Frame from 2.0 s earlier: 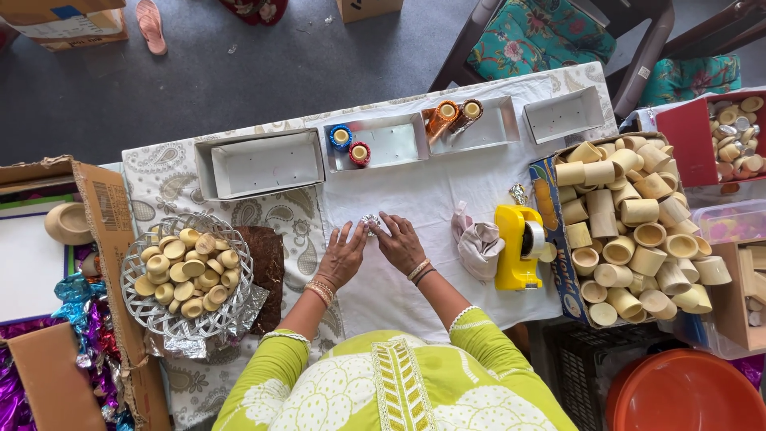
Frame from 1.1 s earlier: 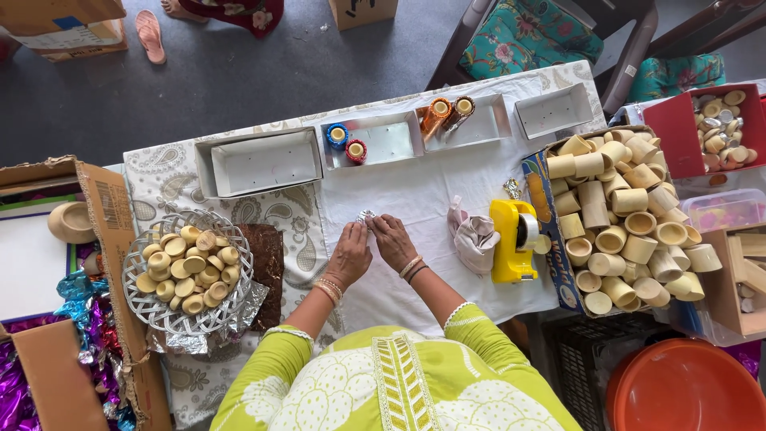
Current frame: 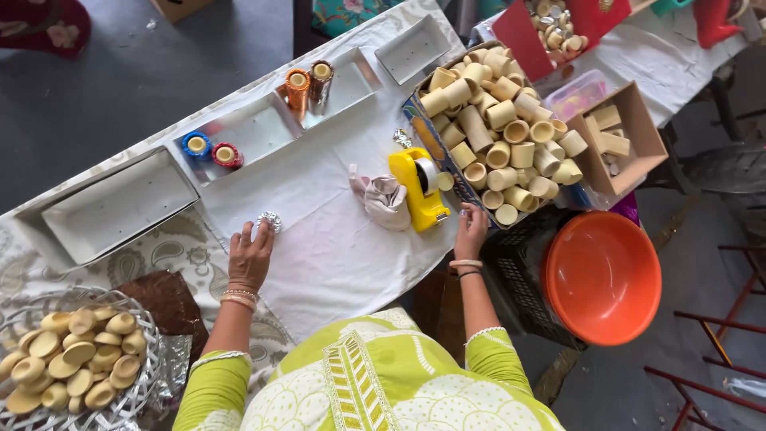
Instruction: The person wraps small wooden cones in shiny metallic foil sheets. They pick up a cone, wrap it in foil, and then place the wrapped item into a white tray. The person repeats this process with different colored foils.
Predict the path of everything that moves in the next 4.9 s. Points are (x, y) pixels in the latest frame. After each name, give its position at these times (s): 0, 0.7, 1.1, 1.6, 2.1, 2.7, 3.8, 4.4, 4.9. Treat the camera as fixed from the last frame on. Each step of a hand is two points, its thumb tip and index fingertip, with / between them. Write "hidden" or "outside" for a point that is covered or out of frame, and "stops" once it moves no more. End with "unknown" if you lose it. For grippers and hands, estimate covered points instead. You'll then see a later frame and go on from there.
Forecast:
left hand: (265, 238)/(270, 227) (266, 238)/(275, 225) (267, 237)/(273, 226) (260, 245)/(269, 229) (266, 244)/(271, 229) (268, 250)/(270, 233) (267, 248)/(264, 228) (278, 241)/(259, 220) (249, 231)/(262, 223)
right hand: (463, 211)/(464, 205) (452, 210)/(450, 214) (455, 214)/(455, 215) (446, 226)/(448, 223) (385, 255)/(386, 253) (271, 218)/(274, 217) (273, 220)/(281, 211) (266, 219)/(278, 214) (283, 243)/(277, 212)

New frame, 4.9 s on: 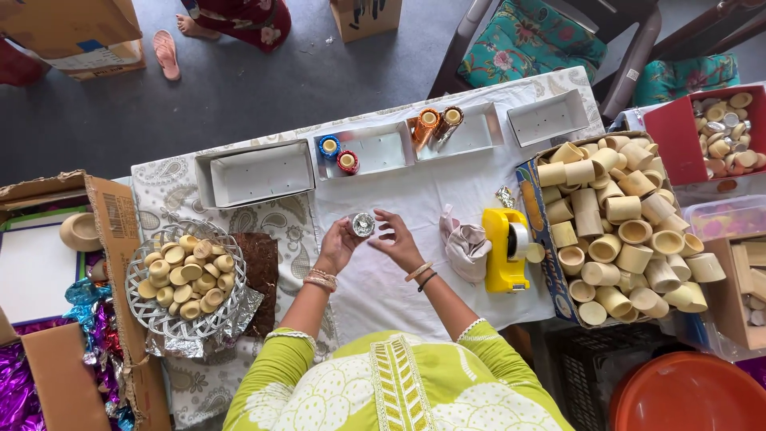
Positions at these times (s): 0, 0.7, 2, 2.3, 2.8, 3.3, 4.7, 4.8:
small round wooden cap: hidden hidden hidden hidden (239, 254) hidden (370, 225) (370, 223)
pale pink cloth: (464, 248) (464, 248) (464, 248) (464, 248) (455, 242) (361, 228) (461, 218) (461, 218)
left hand: (345, 218)/(357, 216) (366, 228)/(359, 220) (233, 283)/(232, 279) (226, 261)/(226, 245) (256, 256)/(234, 247) (379, 249)/(367, 228) (377, 234)/(368, 213) (373, 233)/(366, 214)
right hand: (370, 239)/(375, 211) (365, 239)/(370, 216) (374, 239)/(370, 225) (427, 230)/(429, 213) (470, 226)/(472, 227) (381, 248)/(380, 235) (395, 232)/(392, 224) (383, 229)/(381, 220)

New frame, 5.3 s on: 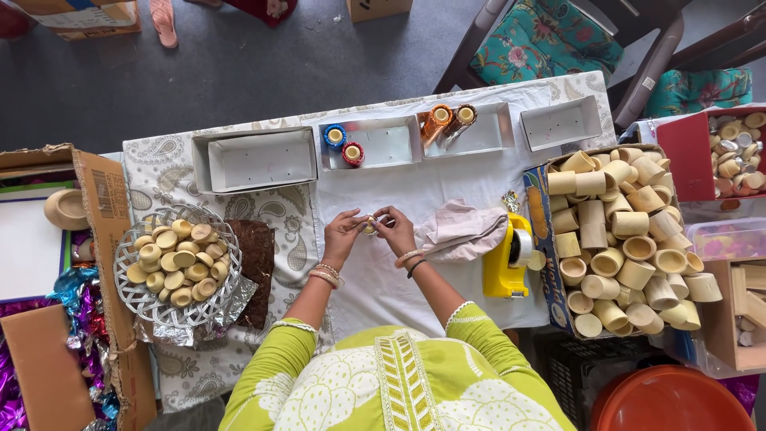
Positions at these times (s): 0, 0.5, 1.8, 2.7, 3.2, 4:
silver foil-wrapped cone: (370, 225) (370, 228) (382, 138) (367, 135) (372, 139) (360, 132)
small round wooden cap: (370, 225) (370, 228) (379, 134) (365, 132) (371, 136) (359, 129)
left hand: (366, 224)/(366, 215) (365, 222)/(363, 218) (350, 262)/(344, 235) stops
right hand: (372, 220)/(375, 215) (372, 220)/(377, 216) (375, 148)/(383, 125) (375, 150)/(364, 119) (380, 161)/(385, 136) (408, 165)/(397, 162)

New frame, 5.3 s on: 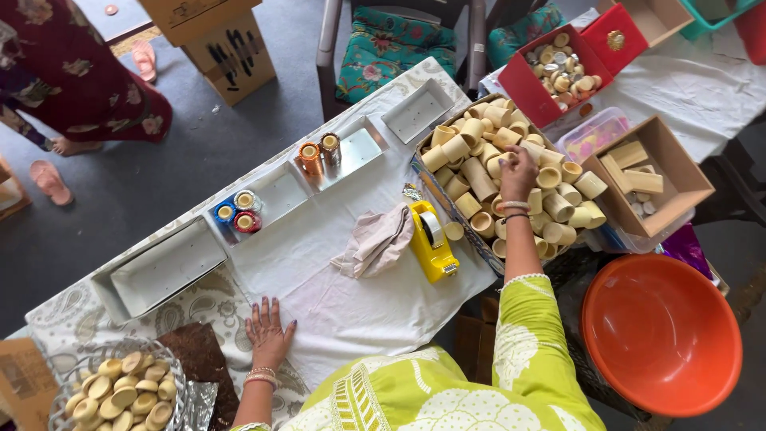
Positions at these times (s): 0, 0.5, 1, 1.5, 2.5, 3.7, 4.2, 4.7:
pale pink cloth: (376, 242) (376, 242) (358, 255) (307, 300) (363, 311) hidden hidden hidden
short wooden cup: (507, 158) (340, 285) (313, 314) (316, 312) (346, 285) hidden hidden hidden
left hand: (295, 322)/(274, 296) (342, 308)/(324, 274) (326, 322)/(314, 304) (330, 315)/(310, 298) (356, 302)/(340, 269) (186, 382)/(182, 372) outside outside
right hand: (496, 162)/(505, 148) (343, 282)/(339, 268) (370, 237)/(374, 237) (313, 297)/(318, 296) (367, 272)/(357, 276) unknown

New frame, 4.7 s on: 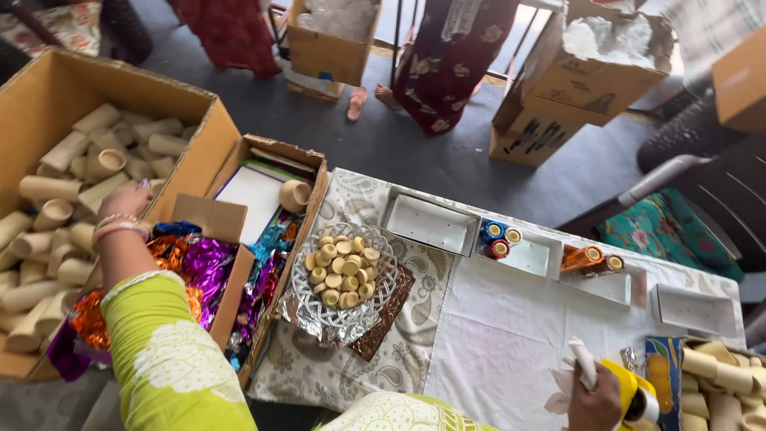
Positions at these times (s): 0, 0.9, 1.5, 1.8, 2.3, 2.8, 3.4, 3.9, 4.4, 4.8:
pale pink cloth: hidden (515, 342) (548, 408) (588, 374) outside (543, 425) (532, 420) (521, 421) (550, 401) (535, 404)
long wooden cone: hidden (421, 304) (486, 339) (477, 339) (491, 342) (530, 358) (534, 366) (486, 339) (448, 327) (445, 335)
left hand: (150, 183)/(148, 193) (352, 270)/(361, 267) (406, 280)/(413, 289) (412, 284)/(419, 294) (425, 284)/(431, 296) (450, 302)/(447, 301) (470, 347)/(465, 316) (456, 335)/(456, 308) (422, 334)/(422, 313) (346, 358)/(351, 351)

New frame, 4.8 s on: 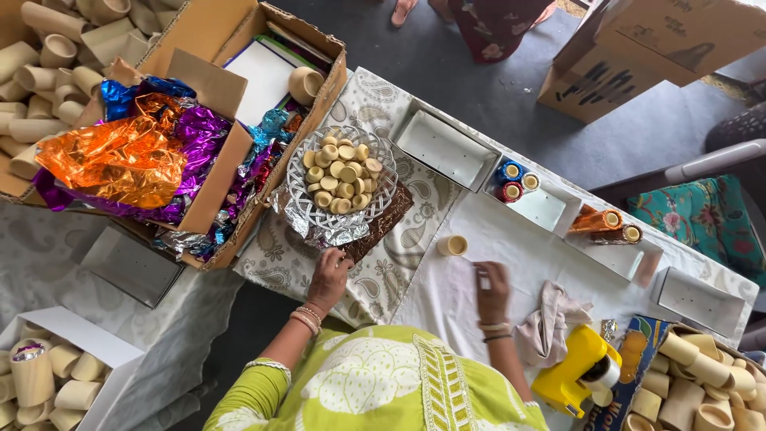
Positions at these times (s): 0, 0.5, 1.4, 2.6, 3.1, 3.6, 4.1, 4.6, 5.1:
orange and silver foil sheet: (117, 163) (117, 163) (117, 163) (254, 165) (264, 186) (269, 164) (293, 112) (429, 195) (465, 306)
left hand: (345, 269)/(351, 263) (341, 265)/(350, 255) (276, 227)/(275, 218) (220, 188)/(189, 150) (215, 184)/(194, 151) (219, 191)/(212, 165) (213, 191)/(199, 161) (204, 176)/(181, 153) (442, 270)/(446, 249)
right hand: (477, 272)/(476, 264) (400, 226)/(406, 214) (411, 231)/(411, 219) (299, 165)/(290, 156) (320, 165)/(307, 151) (323, 133)/(316, 123) (360, 110)/(358, 102) (476, 198)/(474, 187) (508, 294)/(509, 284)

